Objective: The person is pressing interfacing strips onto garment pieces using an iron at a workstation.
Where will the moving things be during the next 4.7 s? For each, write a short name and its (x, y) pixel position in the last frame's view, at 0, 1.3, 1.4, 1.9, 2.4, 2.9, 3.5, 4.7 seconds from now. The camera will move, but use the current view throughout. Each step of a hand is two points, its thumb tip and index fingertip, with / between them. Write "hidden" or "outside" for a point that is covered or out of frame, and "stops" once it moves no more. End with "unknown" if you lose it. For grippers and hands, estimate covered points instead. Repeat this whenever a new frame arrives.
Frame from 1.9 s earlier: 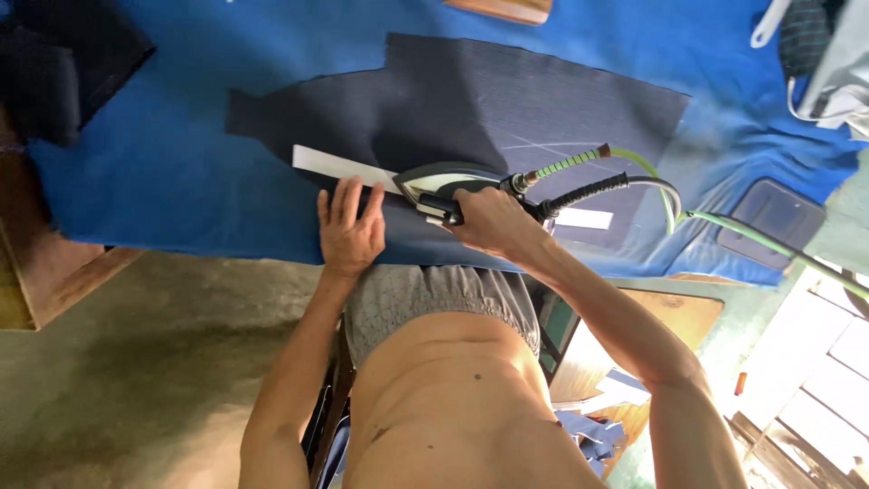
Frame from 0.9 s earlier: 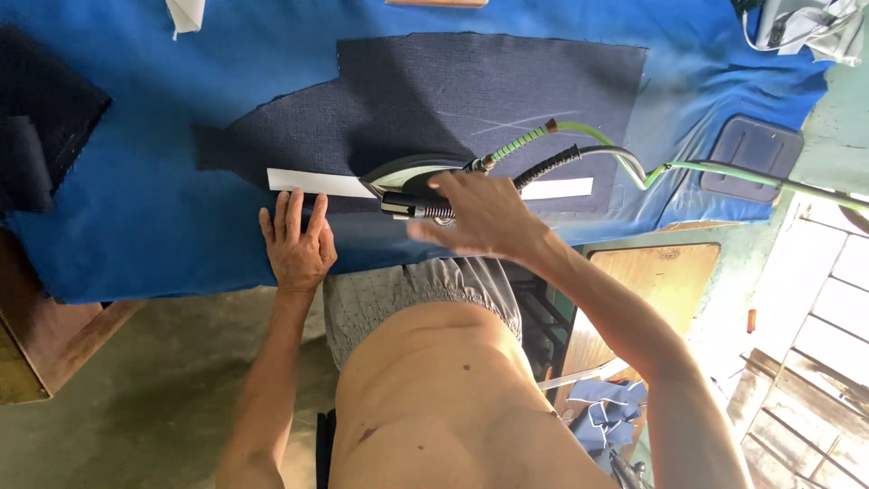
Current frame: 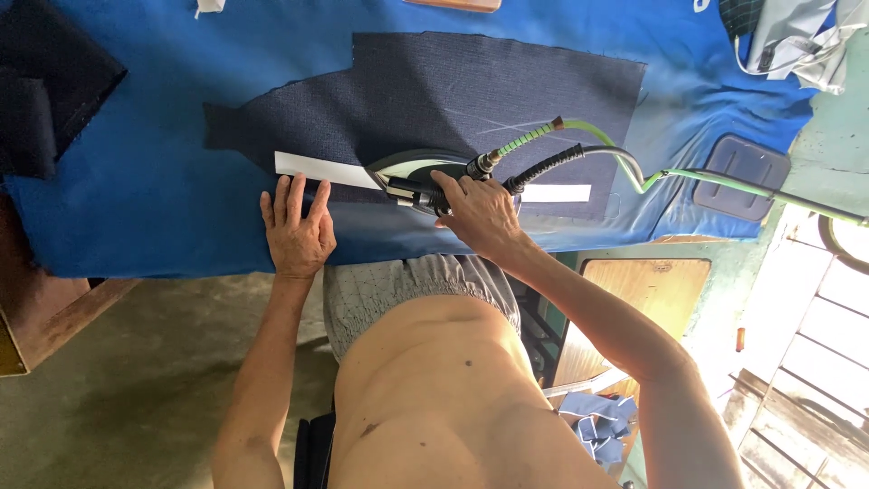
steam iron with black handle: (430, 182) (432, 183) (433, 183) (431, 181) (434, 180) (488, 194) (373, 175) (374, 175)
left hand: (323, 204)/(329, 181) (322, 206)/(329, 183) (321, 205)/(328, 182) (321, 205)/(329, 180) (321, 205)/(329, 179) (319, 203)/(328, 178) (294, 194)/(296, 175) (263, 153)/(265, 163)
right hand: (438, 225)/(433, 173) (411, 220)/(435, 192) (410, 216)/(439, 199) (428, 218)/(443, 204) (436, 220)/(444, 208) (472, 225)/(486, 210) (364, 216)/(373, 197) (370, 214)/(378, 197)

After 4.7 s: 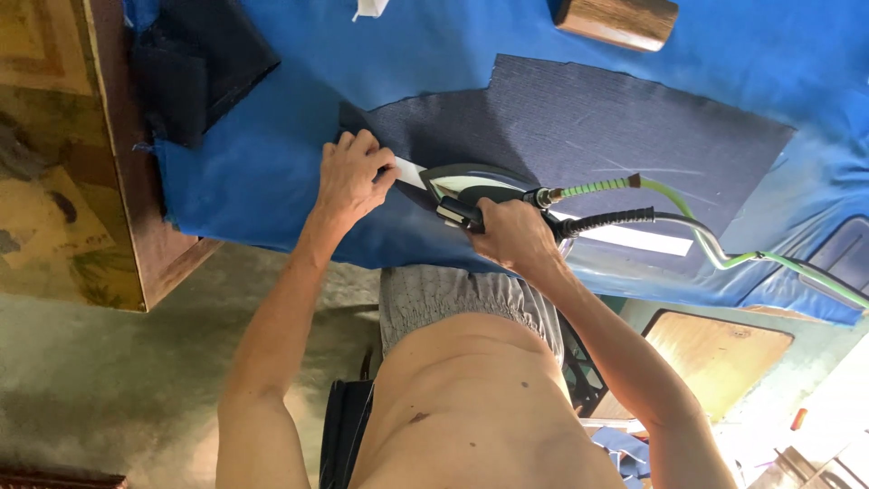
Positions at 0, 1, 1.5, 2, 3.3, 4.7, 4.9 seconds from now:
steam iron with black handle: (486, 201) (489, 216) (537, 236) (519, 232) (454, 200) hidden (442, 194)
left hand: (385, 159)/(384, 169) (393, 157)/(380, 165) (393, 159)/(379, 166) (389, 159)/(381, 168) (734, 17)/(719, 7) (710, 52)/(705, 28) (641, 81)/(688, 39)
right hand: (475, 239)/(483, 222) (476, 259)/(486, 248) (520, 279)/(534, 268) (473, 279)/(511, 254) (396, 208)/(396, 203) unknown

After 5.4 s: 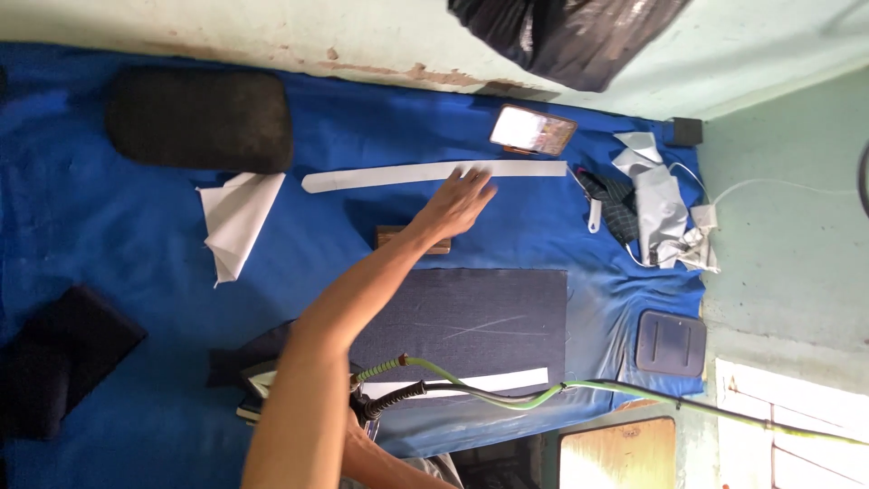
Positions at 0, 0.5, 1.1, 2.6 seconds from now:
steam iron with black handle: (292, 394) (324, 392) (310, 394) (291, 392)
brown wooden block: (413, 240) (413, 240) (249, 272) (141, 452)
left hand: (478, 198)/(484, 192) (465, 255)/(469, 232) (271, 284)/(276, 238) (188, 420)/(133, 414)
right hand: (296, 429)/(305, 437) (295, 424)/(302, 428) (286, 422)/(301, 405) (268, 424)/(290, 416)

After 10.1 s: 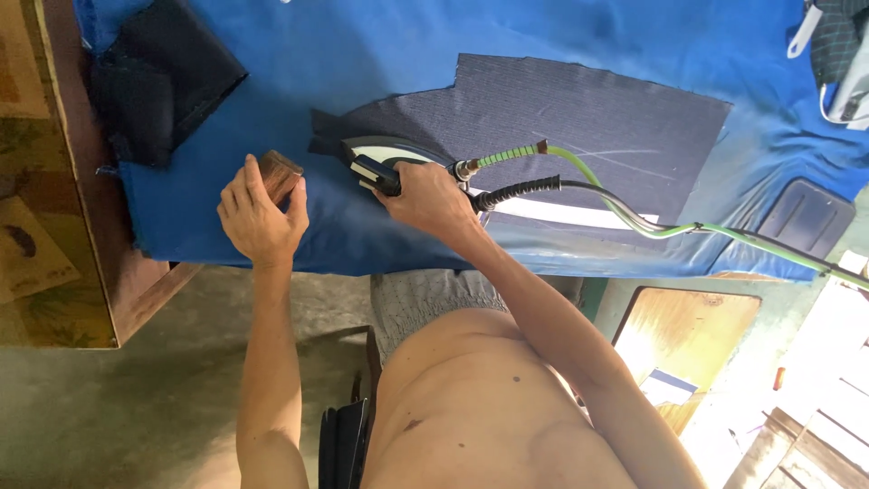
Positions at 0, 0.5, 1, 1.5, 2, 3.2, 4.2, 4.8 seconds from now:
steam iron with black handle: (402, 171) (401, 171) (401, 169) (399, 170) (399, 170) (400, 172) (405, 169) (566, 189)
brown wooden block: (269, 187) (268, 187) (269, 185) (268, 186) (269, 185) (268, 186) (279, 175) (377, 162)
left hand: (302, 176)/(250, 156) (301, 176)/(249, 156) (301, 175)/(249, 154) (301, 174)/(248, 154) (299, 175)/(247, 155) (297, 178)/(248, 155) (315, 172)/(261, 141) (421, 181)/(426, 141)
right hand: (376, 193)/(398, 195) (377, 193)/(398, 195) (376, 195)/(398, 195) (376, 197)/(399, 195) (375, 195)/(398, 195) (374, 196)/(399, 201) (392, 193)/(404, 198) (538, 200)/(559, 208)

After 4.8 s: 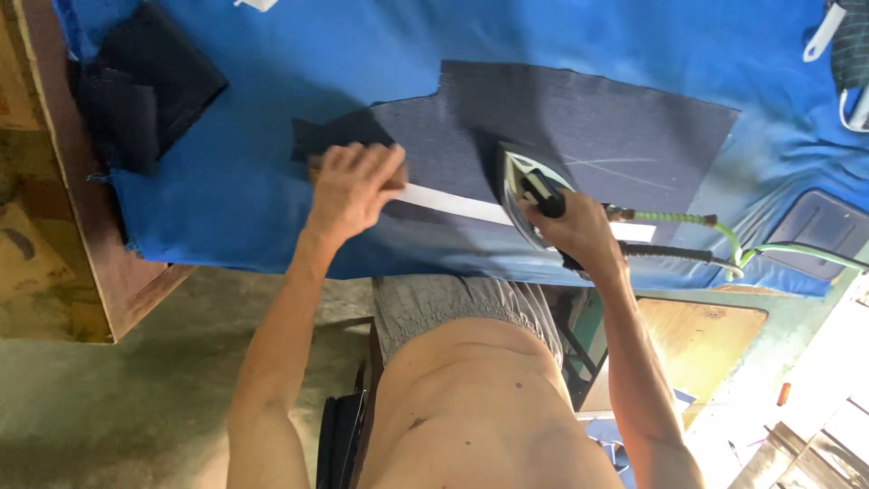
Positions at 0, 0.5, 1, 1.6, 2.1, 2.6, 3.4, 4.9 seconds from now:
steam iron with black handle: (547, 204) (491, 213) (483, 217) (488, 214) stops
brown wooden block: (357, 173) (358, 170) (394, 180) (416, 178) (418, 176) (419, 177) (417, 177) (407, 172)
left hand: (400, 192)/(404, 153) (405, 187)/(396, 135) (433, 194)/(422, 149) (443, 188)/(434, 146) (441, 186)/(432, 147) (441, 186)/(432, 148) (440, 186)/(433, 148) (425, 189)/(416, 142)
right hand: (517, 216)/(540, 223) (472, 242)/(488, 232) (467, 253)/(475, 239) (468, 245)/(473, 236) (475, 238)/(483, 245) stops

